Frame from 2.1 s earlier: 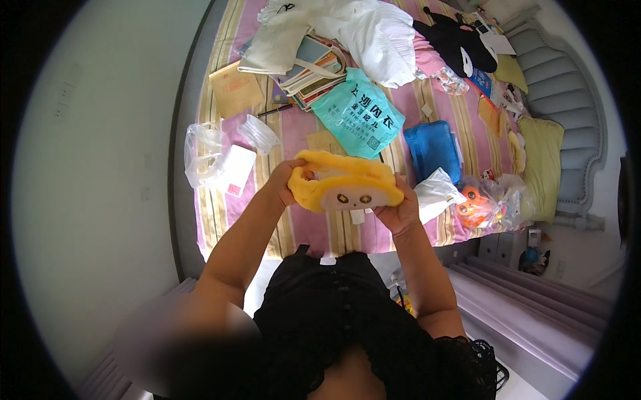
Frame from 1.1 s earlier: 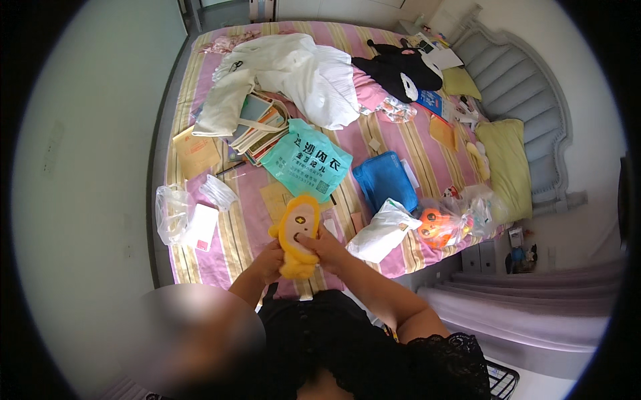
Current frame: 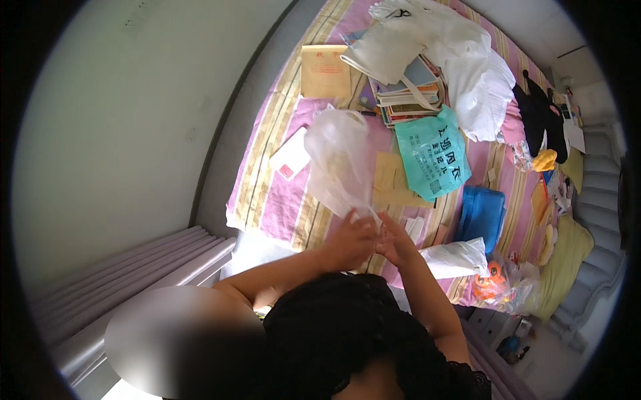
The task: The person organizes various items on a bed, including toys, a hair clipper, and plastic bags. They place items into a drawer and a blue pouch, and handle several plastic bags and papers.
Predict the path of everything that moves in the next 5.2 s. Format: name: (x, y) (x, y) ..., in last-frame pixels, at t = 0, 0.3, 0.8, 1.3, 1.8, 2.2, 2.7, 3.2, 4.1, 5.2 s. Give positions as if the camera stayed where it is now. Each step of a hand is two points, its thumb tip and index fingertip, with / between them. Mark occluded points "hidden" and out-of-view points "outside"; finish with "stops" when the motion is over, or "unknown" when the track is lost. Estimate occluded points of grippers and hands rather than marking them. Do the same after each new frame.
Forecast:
yellow plush headband: (544, 160) (544, 160) (544, 160) (544, 160) (544, 160) (543, 189) (572, 205) (550, 269) (473, 298) (533, 325)
small translucent plastic bag: (339, 162) (382, 200) (392, 215) (419, 229) (458, 234) (421, 213) (470, 210) (507, 214) (460, 266) (450, 242)
left hand: (366, 249)/(379, 236) (359, 260)/(362, 251) (368, 275)/(373, 264) (392, 267)/(402, 254) (461, 260)/(466, 236) (489, 254)/(472, 224) (539, 241)/(523, 207) (544, 270)/(532, 240) (490, 333)/(491, 285) (489, 298)/(482, 274)
right hand: (383, 218)/(375, 215) (382, 226)/(393, 225) (372, 223)/(379, 214) (402, 234)/(419, 222) (510, 219)/(505, 214) (512, 178)/(515, 173) (566, 207)/(565, 204) (532, 252)/(533, 243) (455, 271)/(459, 255) (510, 283)/(502, 274)

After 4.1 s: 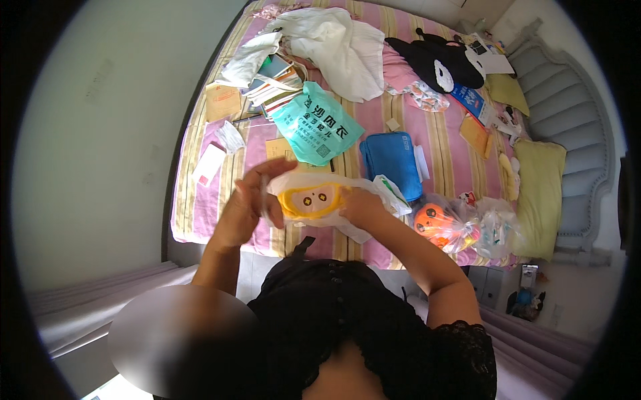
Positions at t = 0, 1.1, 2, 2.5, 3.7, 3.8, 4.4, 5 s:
yellow plush headband: (311, 200) (388, 195) (337, 197) (309, 215) (270, 213) (271, 214) (297, 215) (320, 216)
small translucent plastic bag: (312, 187) (298, 169) (282, 198) (309, 220) (287, 206) (286, 206) (322, 219) (313, 212)
left hand: (232, 175)/(284, 161) (277, 170)/(304, 170) (312, 205)/(338, 179) (236, 178)/(271, 148) (335, 220)/(338, 207) (336, 222)/(338, 207) (321, 213)/(327, 201) (263, 188)/(261, 192)
right hand: (341, 209)/(343, 193) (407, 194)/(396, 190) (335, 190)/(320, 190) (364, 209)/(371, 192) (322, 218)/(317, 190) (323, 217)/(318, 192) (323, 218)/(317, 208) (361, 187)/(348, 182)

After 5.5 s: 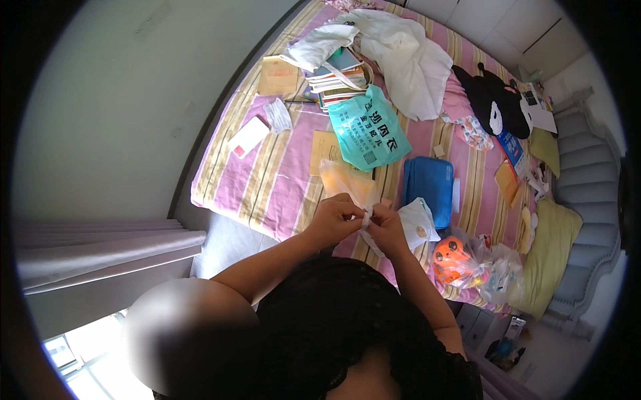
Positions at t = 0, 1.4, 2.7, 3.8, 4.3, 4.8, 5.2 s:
yellow plush headband: (345, 182) (301, 111) (330, 135) stops
small translucent plastic bag: (348, 186) (298, 112) (330, 137) stops
folded white paper: (349, 196) (349, 196) (290, 152) stops
folded white tissues: hidden (351, 195) (294, 156) (296, 150) stops
pink cosmetic tube: (386, 205) (386, 205) (386, 205) (386, 205) (384, 205) (267, 176) (260, 186)
white plastic bag with green packet: (416, 224) (416, 224) (416, 224) (392, 248) (396, 249) (395, 233) (392, 234)
clear plastic wrapper: hidden hidden (333, 186) (333, 186) (333, 186) (333, 186) (342, 168)
left hand: (364, 222)/(364, 215) (316, 157)/(307, 146) (284, 168)/(275, 164) (378, 211)/(371, 208) (383, 218)/(371, 211) (291, 177)/(285, 189) (343, 177)/(345, 180)
right hand: (362, 220)/(362, 216) (387, 239)/(387, 231) (389, 256)/(388, 253) (384, 274)/(386, 271) (379, 270)/(384, 269) (391, 253)/(395, 256) (383, 254)/(389, 256)

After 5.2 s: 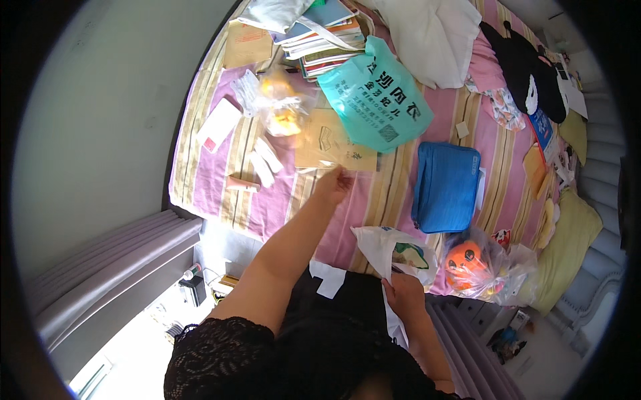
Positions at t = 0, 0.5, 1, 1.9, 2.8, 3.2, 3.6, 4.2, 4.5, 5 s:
white plastic bag with green packet: (397, 254) (396, 254) (400, 249) (428, 218) stops
clear plastic wrapper: (335, 155) (384, 172) (372, 206) (309, 211) (312, 259) (371, 245) (402, 256) (409, 303) (436, 316) (449, 317)
left hand: (338, 166)/(341, 169) (382, 183)/(385, 188) (356, 233)/(359, 234) (255, 231)/(262, 240) (302, 241)/(306, 218) (329, 196)/(335, 191) (359, 227)/(374, 205) (377, 257)/(378, 252) (437, 296)/(440, 281) (450, 294)/(454, 292)
right hand: (384, 281)/(391, 284) (383, 282)/(389, 282) (401, 272)/(407, 274) (346, 211)/(354, 203) (370, 257)/(375, 237) (466, 281)/(427, 244) (448, 271)/(453, 237) (455, 287)/(460, 291) (489, 289)/(485, 276) (463, 319)/(462, 307)

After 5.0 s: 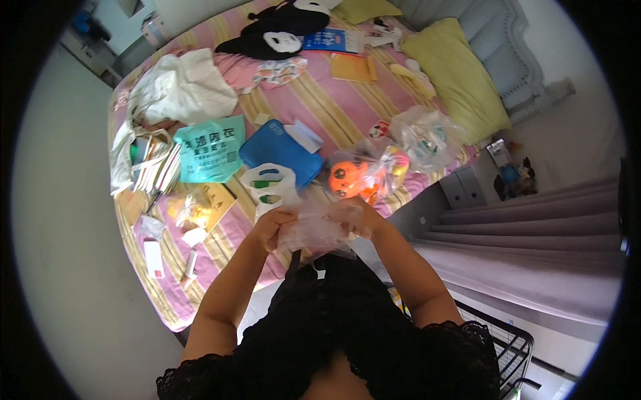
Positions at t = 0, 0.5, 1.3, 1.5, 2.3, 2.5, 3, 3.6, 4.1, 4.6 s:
clear plastic wrapper: (319, 227) (406, 179) (415, 151) (409, 157) hidden hidden hidden hidden hidden hidden
translucent bag of wrappers: (425, 139) (425, 139) (424, 132) (422, 129) (425, 127) (426, 122) (429, 125) (448, 108) (384, 84) (362, 101)
left hand: (297, 213)/(301, 209) (403, 172)/(402, 168) (409, 153)/(408, 150) (431, 150)/(431, 145) (442, 145)/(435, 137) (429, 144)/(420, 140) (437, 127)/(431, 124) (434, 92)/(427, 89) (365, 76)/(359, 73) (365, 103)/(358, 104)
right hand: (339, 216)/(329, 210) (412, 176)/(408, 162) (416, 146)/(414, 144) (401, 150)/(398, 146) (393, 145)/(388, 140) (416, 130)/(414, 125) (451, 117)/(455, 111) (476, 82)/(476, 86) (415, 72)/(410, 74) (362, 107)/(353, 91)

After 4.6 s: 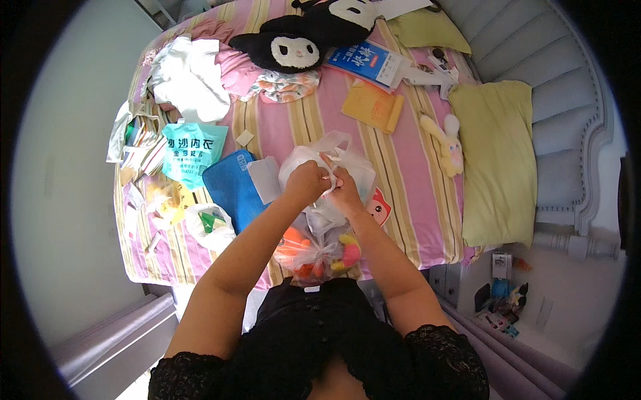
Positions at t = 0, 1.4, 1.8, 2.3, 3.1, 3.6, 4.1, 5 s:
translucent bag of wrappers: (329, 175) (354, 213) (416, 230) (409, 230) stops
clear bag of colorful toys: (317, 250) (317, 250) (317, 250) (314, 247) (300, 263) (332, 204) (327, 209) (327, 209)
red cartoon hand fan: (377, 208) (377, 208) (377, 208) (377, 208) (358, 178) (413, 238) (436, 263) (475, 269)
left hand: (329, 181)/(324, 177) (370, 180)/(361, 175) (388, 200)/(379, 191) (315, 258)/(315, 255) (301, 270)/(296, 272) (376, 264)/(376, 252) (409, 297)/(402, 303) (408, 297)/(401, 296)
right hand: (324, 184)/(322, 159) (380, 196)/(379, 185) (466, 240)/(467, 254) (417, 226)/(427, 217) (368, 185)/(376, 183) (439, 272)/(437, 267) (413, 303)/(407, 295) (454, 275)/(452, 274)

